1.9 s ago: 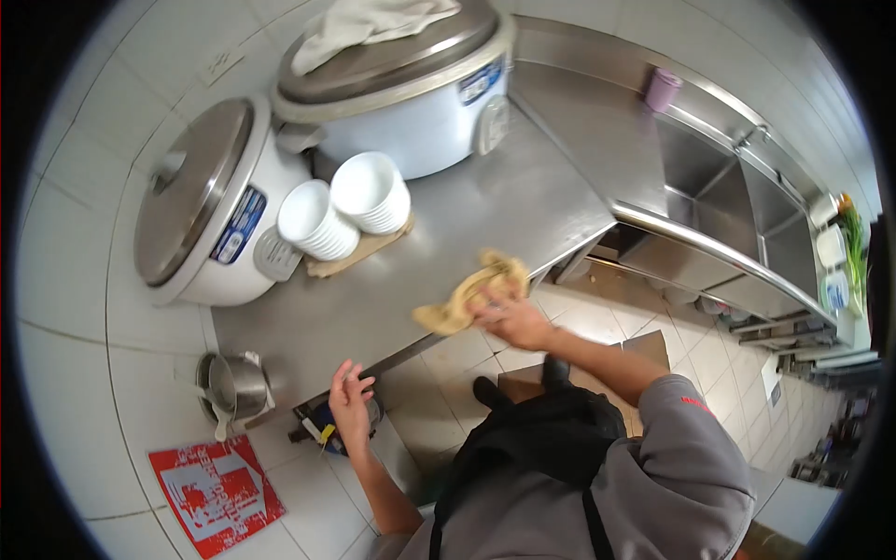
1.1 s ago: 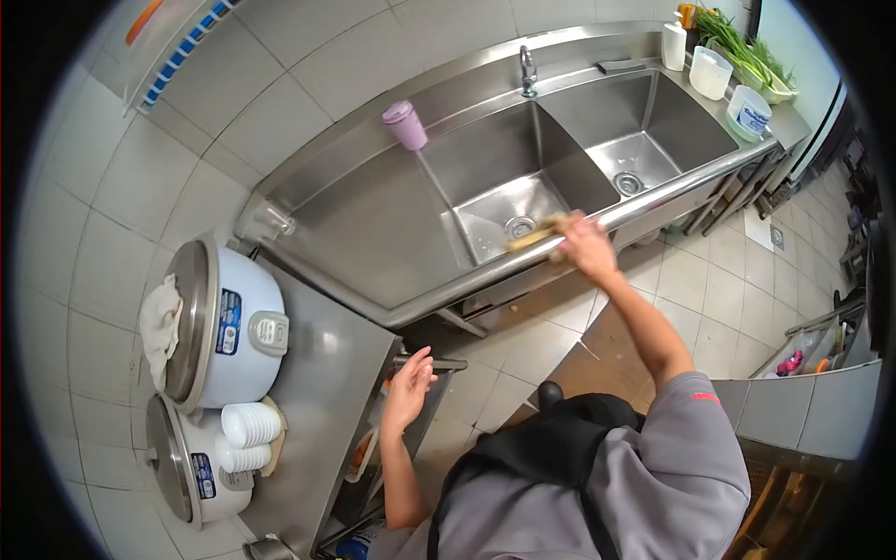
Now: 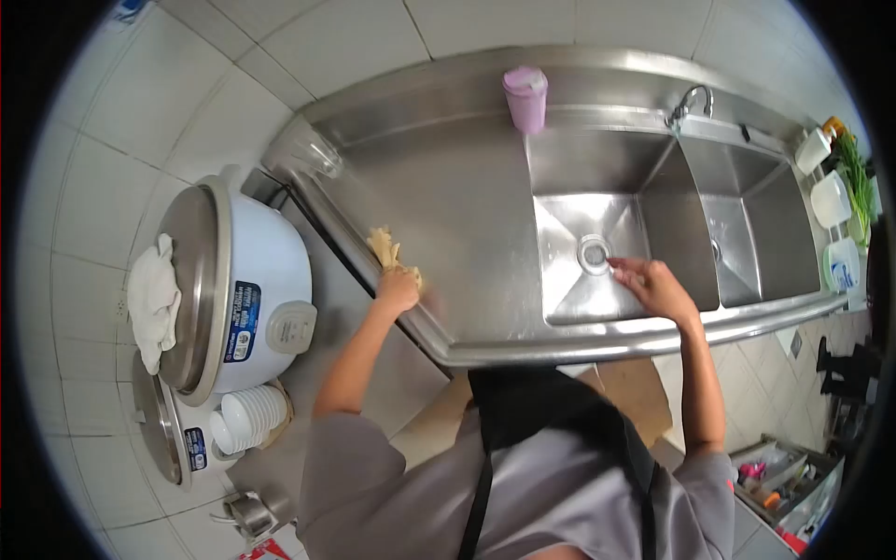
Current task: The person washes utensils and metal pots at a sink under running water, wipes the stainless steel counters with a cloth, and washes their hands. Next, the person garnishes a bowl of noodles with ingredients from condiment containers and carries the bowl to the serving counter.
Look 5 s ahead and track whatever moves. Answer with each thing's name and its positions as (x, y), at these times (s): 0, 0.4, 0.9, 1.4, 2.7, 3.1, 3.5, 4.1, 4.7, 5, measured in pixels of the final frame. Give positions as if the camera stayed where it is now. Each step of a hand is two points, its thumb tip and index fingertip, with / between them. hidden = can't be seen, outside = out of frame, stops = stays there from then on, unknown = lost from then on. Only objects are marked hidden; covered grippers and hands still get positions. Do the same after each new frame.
yellow cleaning cloth: (389, 255) (541, 216) (560, 151) (764, 211) (755, 178) (769, 181) (805, 187) (857, 273) (869, 298) hidden
left hand: (413, 289)/(409, 289) (478, 248)/(458, 230) (539, 176)/(531, 155) (693, 205)/(693, 205) (683, 179)/(682, 174) (692, 175)/(692, 171) (737, 176)/(730, 168) (805, 262)/(806, 265) (801, 305)/(803, 304) (815, 299)/(814, 297)
right hand: (619, 270)/(615, 260) (667, 286)/(665, 279) (690, 291)/(686, 281) (701, 226)/(700, 215) (701, 126)/(704, 126) (701, 91)/(691, 103) (748, 190)/(729, 179) (801, 244)/(794, 229) (790, 266)/(785, 259) (806, 255)/(803, 254)

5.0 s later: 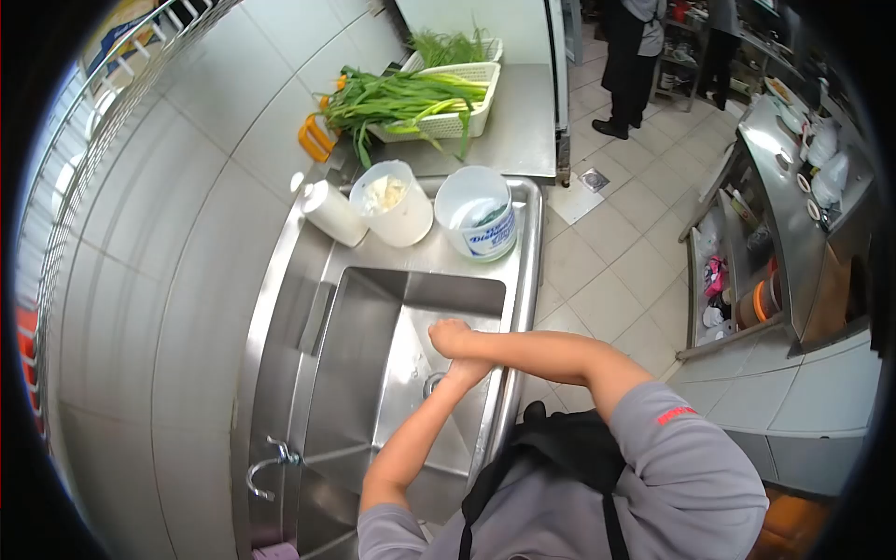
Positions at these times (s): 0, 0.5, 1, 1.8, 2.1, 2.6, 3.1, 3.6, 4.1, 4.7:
yellow cleaning cloth: (513, 309) (561, 224) (523, 147) hidden hidden hidden (562, 98) (562, 98) (562, 98) hidden
left hand: (497, 347)/(496, 342) (567, 255)/(566, 252) (521, 159)/(514, 150) (630, 105)/(629, 101) (656, 106)/(654, 106) (699, 101)/(701, 104) (720, 127)/(719, 132) (714, 132)/(714, 139) (727, 115)/(730, 125) (732, 129)/(728, 138)
right hand: (437, 341)/(437, 338) (549, 208)/(554, 215) (552, 128)/(545, 124) (694, 164)/(701, 175) (717, 144)/(723, 157) (732, 145)/(730, 159) (732, 135)/(724, 131) (722, 124)/(716, 124) (722, 116)/(722, 126) (727, 110)/(723, 112)

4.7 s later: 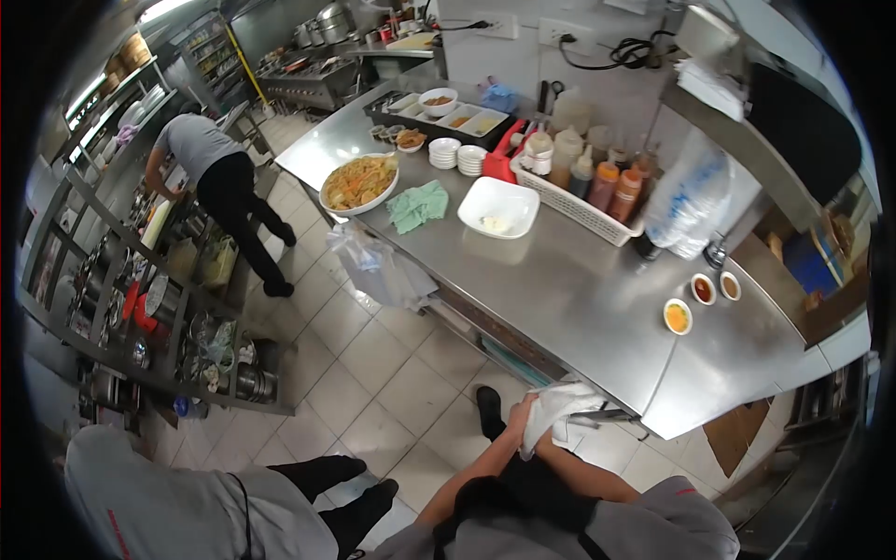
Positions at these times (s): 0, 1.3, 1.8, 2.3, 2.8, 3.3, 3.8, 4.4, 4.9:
small white bowl of fried topping: (438, 101) (434, 100) (462, 99) (479, 114) stops
left hand: (534, 394)/(542, 401) (318, 308)/(318, 308) (321, 303)/(321, 305) (315, 272)/(317, 276) (299, 221)/(305, 225) (294, 213)/(300, 215) (294, 220)/(301, 222) (306, 210)/(313, 212) (307, 217)/(315, 220)
right hand: (513, 409)/(499, 410) (412, 104)/(434, 74) (437, 104)/(451, 72) (452, 101)/(462, 85) (437, 117)/(442, 113) (440, 110)/(440, 110) (440, 111)/(438, 109) (343, 147)/(341, 147) (422, 106)/(422, 108)

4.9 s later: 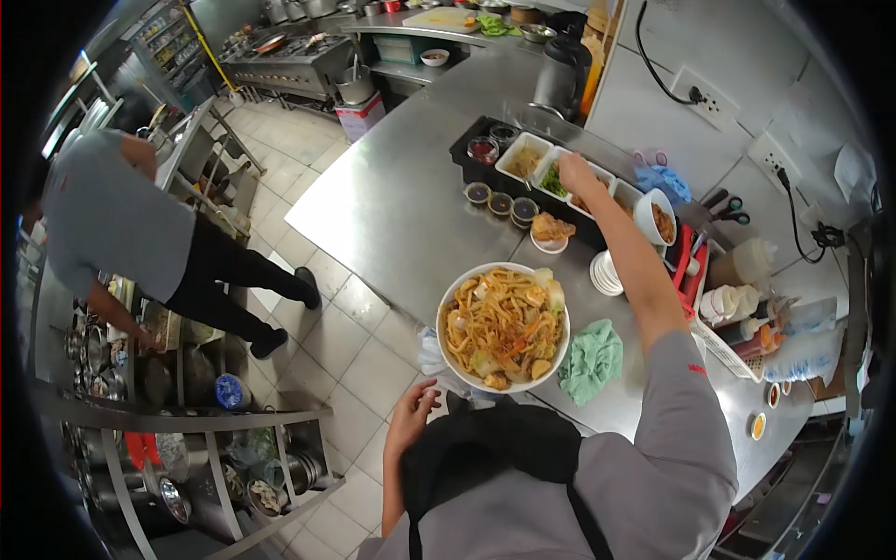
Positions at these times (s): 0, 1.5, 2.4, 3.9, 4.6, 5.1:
green cloth: (591, 360) (591, 360) (591, 360) (591, 360) (591, 360) (580, 332)
left hand: (432, 391)/(435, 382) (427, 372)/(433, 367) (384, 418)/(386, 410) (413, 395)/(417, 386) (389, 397)/(395, 389) (457, 368)/(442, 332)
right hand: (563, 173)/(560, 173) (504, 314)/(504, 305) (561, 174)/(557, 166) (518, 347)/(518, 344) (565, 453)/(566, 442) (585, 330)/(586, 317)

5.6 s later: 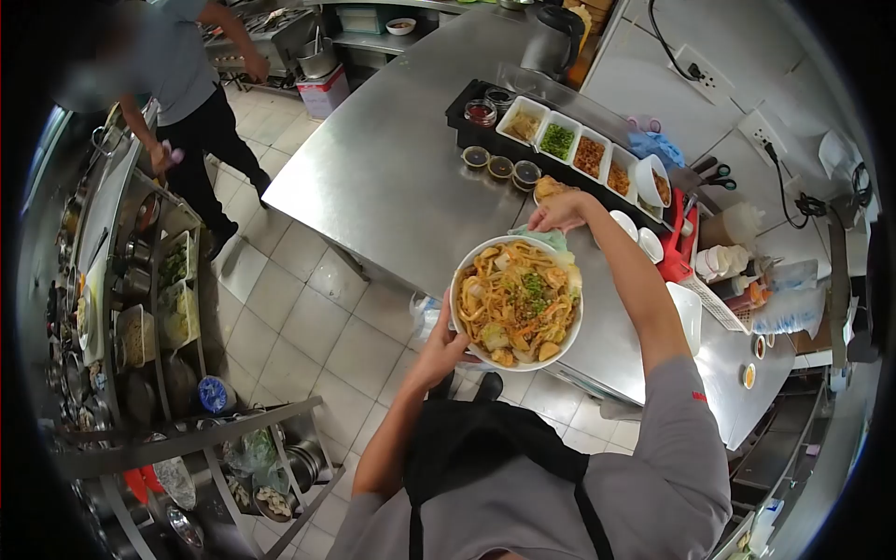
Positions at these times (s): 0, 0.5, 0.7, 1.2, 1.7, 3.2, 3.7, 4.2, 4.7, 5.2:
large white bowl of noodles: (517, 302) (540, 278) (544, 276) (544, 276) (544, 276) (540, 259) (527, 264) stops
green cloth: (546, 239) (469, 274) (468, 254) (403, 334) (586, 343) (597, 295) (567, 320) (612, 324) stops
left hand: (470, 336)/(450, 292) (500, 312)/(471, 291) (502, 322)/(475, 291) (362, 344)/(389, 311) (474, 257)/(475, 241) (491, 220)/(493, 218) (495, 301)/(488, 297) (394, 266)/(392, 256) (300, 248)/(302, 244) (303, 212)/(308, 207)
right hand: (535, 235)/(529, 239) (462, 273)/(449, 269) (474, 293)/(472, 289) (397, 366)/(383, 350) (612, 340)/(611, 328) (613, 289)/(608, 272) (588, 329)/(594, 313) (648, 223)/(653, 214) (542, 94)/(548, 95) (583, 65)/(583, 66)

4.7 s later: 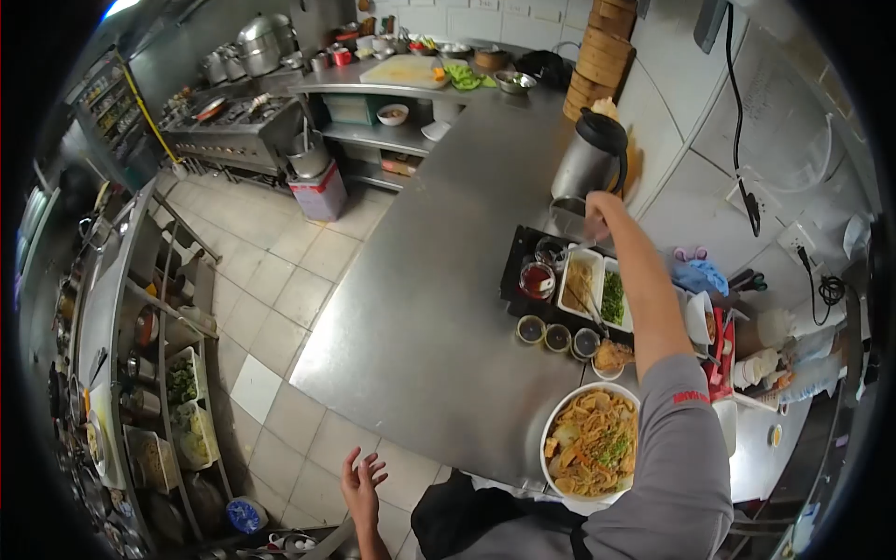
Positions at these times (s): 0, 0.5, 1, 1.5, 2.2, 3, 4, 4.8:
metal tongs: hidden (609, 204) (701, 476) (670, 543) (662, 496) (665, 463) hidden hidden
left hand: (362, 462)/(358, 450) (360, 432)/(360, 418) (492, 464)/(496, 444) (540, 520)/(547, 501) (543, 546)/(555, 532) (548, 530)/(557, 515) (457, 482)/(464, 467) (553, 460)/(553, 440)
right hand: (589, 233)/(595, 231) (643, 209)/(641, 207) (695, 513)/(696, 489) (670, 557)/(668, 551) (688, 497)/(686, 495) (688, 459)/(686, 458) (627, 205)/(634, 205) (658, 455)/(659, 454)

